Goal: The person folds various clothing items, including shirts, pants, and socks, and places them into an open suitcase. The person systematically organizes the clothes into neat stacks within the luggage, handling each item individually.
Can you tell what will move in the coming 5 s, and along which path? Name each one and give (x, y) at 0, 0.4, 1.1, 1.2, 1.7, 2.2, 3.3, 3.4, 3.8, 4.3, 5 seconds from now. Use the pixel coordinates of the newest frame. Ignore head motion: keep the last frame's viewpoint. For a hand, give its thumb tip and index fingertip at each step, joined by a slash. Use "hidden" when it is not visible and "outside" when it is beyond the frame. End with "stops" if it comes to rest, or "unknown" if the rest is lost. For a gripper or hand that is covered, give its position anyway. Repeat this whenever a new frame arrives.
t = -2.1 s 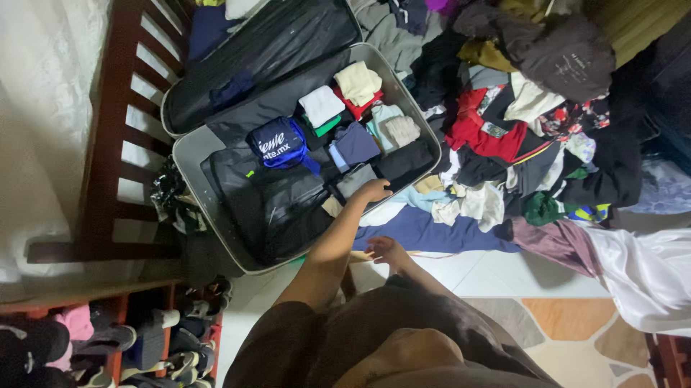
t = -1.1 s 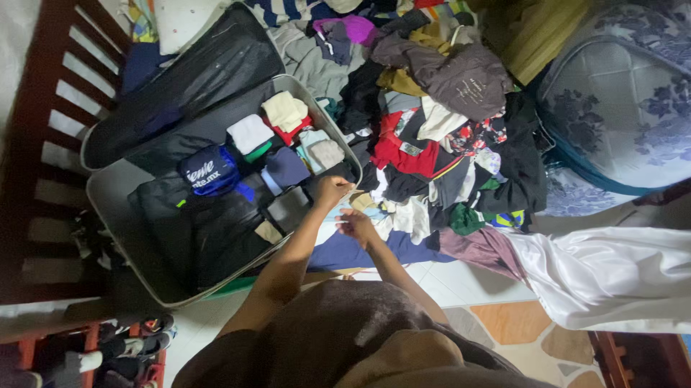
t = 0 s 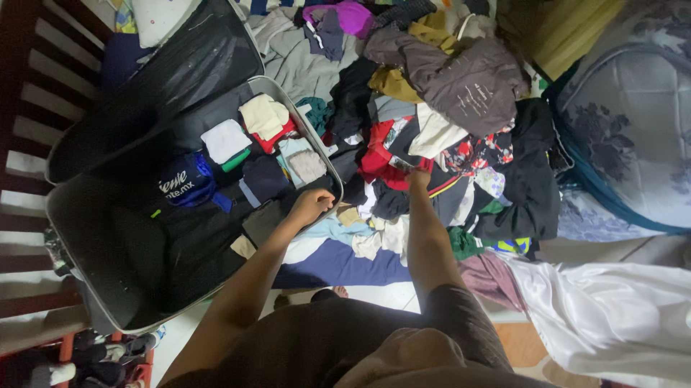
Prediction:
black printed shirt with red plaid sleeves: (405, 144) (404, 146) (398, 154) (379, 156) (333, 205) (282, 180) (263, 224) (273, 223) (294, 234) (270, 241) (267, 254)
left hand: (330, 200)/(332, 199) (321, 204)/(325, 202) (338, 195)/(350, 203) (338, 188)/(358, 203) (298, 178)/(306, 172) (281, 195)/(277, 172) (249, 210)/(268, 207) (265, 216)/(280, 212) (203, 197)/(208, 191) (224, 219)/(251, 208) (252, 233)/(248, 242)
right hand: (411, 158)/(410, 159) (419, 147)/(415, 152) (459, 111)/(452, 130) (453, 119)/(445, 140) (356, 280)/(361, 278) (302, 379)/(316, 369) (269, 245)/(280, 226) (266, 235)/(283, 216) (398, 213)/(395, 214) (299, 239)/(292, 216) (292, 230)/(285, 222)

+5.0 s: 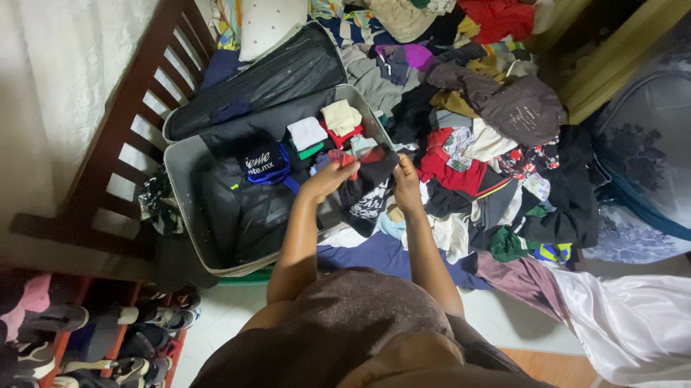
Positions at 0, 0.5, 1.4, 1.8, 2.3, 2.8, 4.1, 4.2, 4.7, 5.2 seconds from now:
black printed shirt with red plaid sleeves: (367, 188) (385, 200) (368, 198) (377, 180) (387, 191) (378, 192) (380, 175) (378, 172) (382, 185) (387, 185)
left hand: (359, 166)/(351, 179) (388, 178)/(388, 155) (361, 163)/(352, 152) (353, 149)/(355, 142) (363, 180)/(352, 166) (357, 177)/(336, 167) (354, 142)/(345, 137) (359, 138)/(352, 132) (387, 154)/(390, 145) (383, 159)/(391, 140)
right hand: (394, 165)/(389, 158) (389, 173)/(387, 167) (408, 175)/(421, 159) (409, 165)/(420, 160) (446, 144)/(444, 148) (425, 168)/(429, 158) (429, 145)/(433, 160) (428, 141)/(429, 156) (391, 154)/(395, 155) (396, 153)/(397, 150)

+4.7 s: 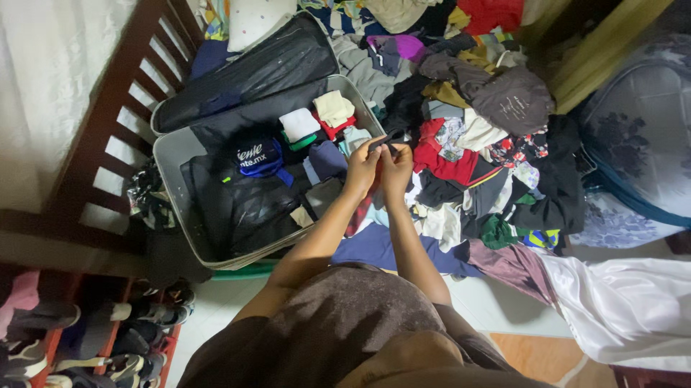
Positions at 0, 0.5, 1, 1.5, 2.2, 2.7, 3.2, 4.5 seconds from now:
black printed shirt with red plaid sleeves: (376, 178) (381, 178) (391, 187) (383, 187) (366, 180) (375, 174) (384, 175) (391, 147)
left hand: (381, 147)/(383, 138) (377, 152)/(384, 132) (396, 171)/(394, 157) (391, 173)/(396, 167) (352, 150)/(356, 154) (362, 150)/(379, 150) (388, 146)/(393, 147) (377, 165)/(369, 143)
right hand: (384, 147)/(388, 148) (390, 146)/(391, 143) (426, 150)/(426, 142) (417, 150)/(421, 141) (403, 153)/(405, 152) (394, 153)/(394, 142) (401, 159)/(392, 154) (400, 150)/(397, 142)

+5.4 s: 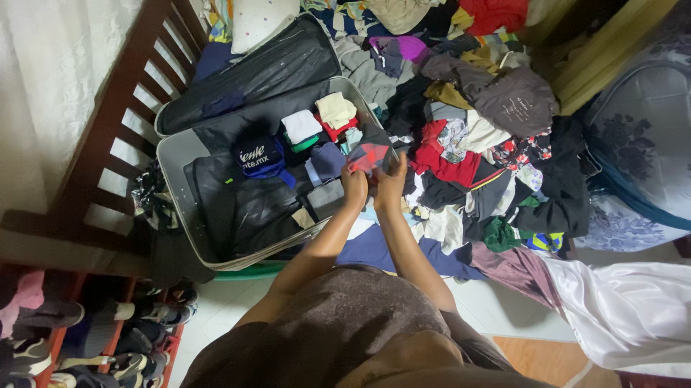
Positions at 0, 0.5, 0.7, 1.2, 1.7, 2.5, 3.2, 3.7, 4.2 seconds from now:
black printed shirt with red plaid sleeves: (370, 157) (390, 147) (394, 148) (412, 144) (422, 152) (370, 153) (378, 158) (398, 156) (409, 162)
left hand: (359, 167)/(364, 158) (394, 170)/(383, 137) (391, 181)/(381, 137) (381, 181)/(373, 153) (403, 194)/(387, 156) (366, 161)/(365, 153) (376, 161)/(366, 141) (388, 174)/(388, 146) (403, 184)/(398, 183)
right hand: (377, 166)/(396, 152) (380, 162)/(385, 143) (408, 150)/(400, 141) (449, 148)/(440, 139) (452, 155)/(442, 143) (382, 170)/(398, 153) (385, 165)/(391, 148) (400, 169)/(397, 158) (422, 166)/(414, 160)

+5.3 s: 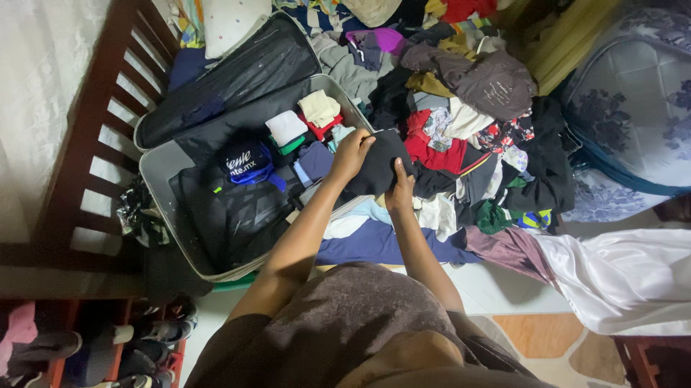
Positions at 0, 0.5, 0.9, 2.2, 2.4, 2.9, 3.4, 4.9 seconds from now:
black printed shirt with red plaid sleeves: (379, 163) (377, 163) (378, 160) (333, 187) (329, 191) (327, 189) (329, 193) (321, 198)
left hand: (374, 139)/(367, 137) (356, 140)/(353, 137) (366, 157)/(371, 156) (327, 170)/(319, 173) (325, 173)/(319, 175) (332, 180)/(334, 176) (341, 201)/(338, 193) (398, 183)/(398, 185)
right hand: (398, 161)/(394, 153) (396, 160)/(389, 154) (394, 158)/(387, 150) (382, 211)/(377, 210) (385, 219)/(379, 219) (379, 220)/(370, 220) (371, 218)/(364, 219) (472, 143)/(475, 145)

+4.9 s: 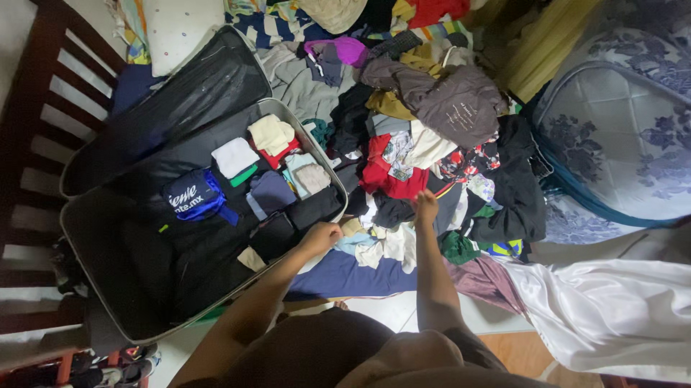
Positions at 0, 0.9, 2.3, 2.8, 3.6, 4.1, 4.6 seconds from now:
cream collared shirt: (430, 145) (434, 145) (300, 190) (321, 233) (302, 236) (288, 230) (298, 232)
left hand: (339, 234)/(339, 235) (342, 202)/(345, 200) (297, 221)/(288, 203) (285, 235)/(275, 208) (261, 234)/(259, 222) (255, 216)/(241, 213) (277, 237)/(266, 226)
right hand: (421, 185)/(424, 187) (434, 146)/(429, 154) (299, 221)/(305, 209) (339, 231)/(334, 215) (327, 226)/(328, 214) (313, 209)/(315, 201) (307, 216)/(308, 212)

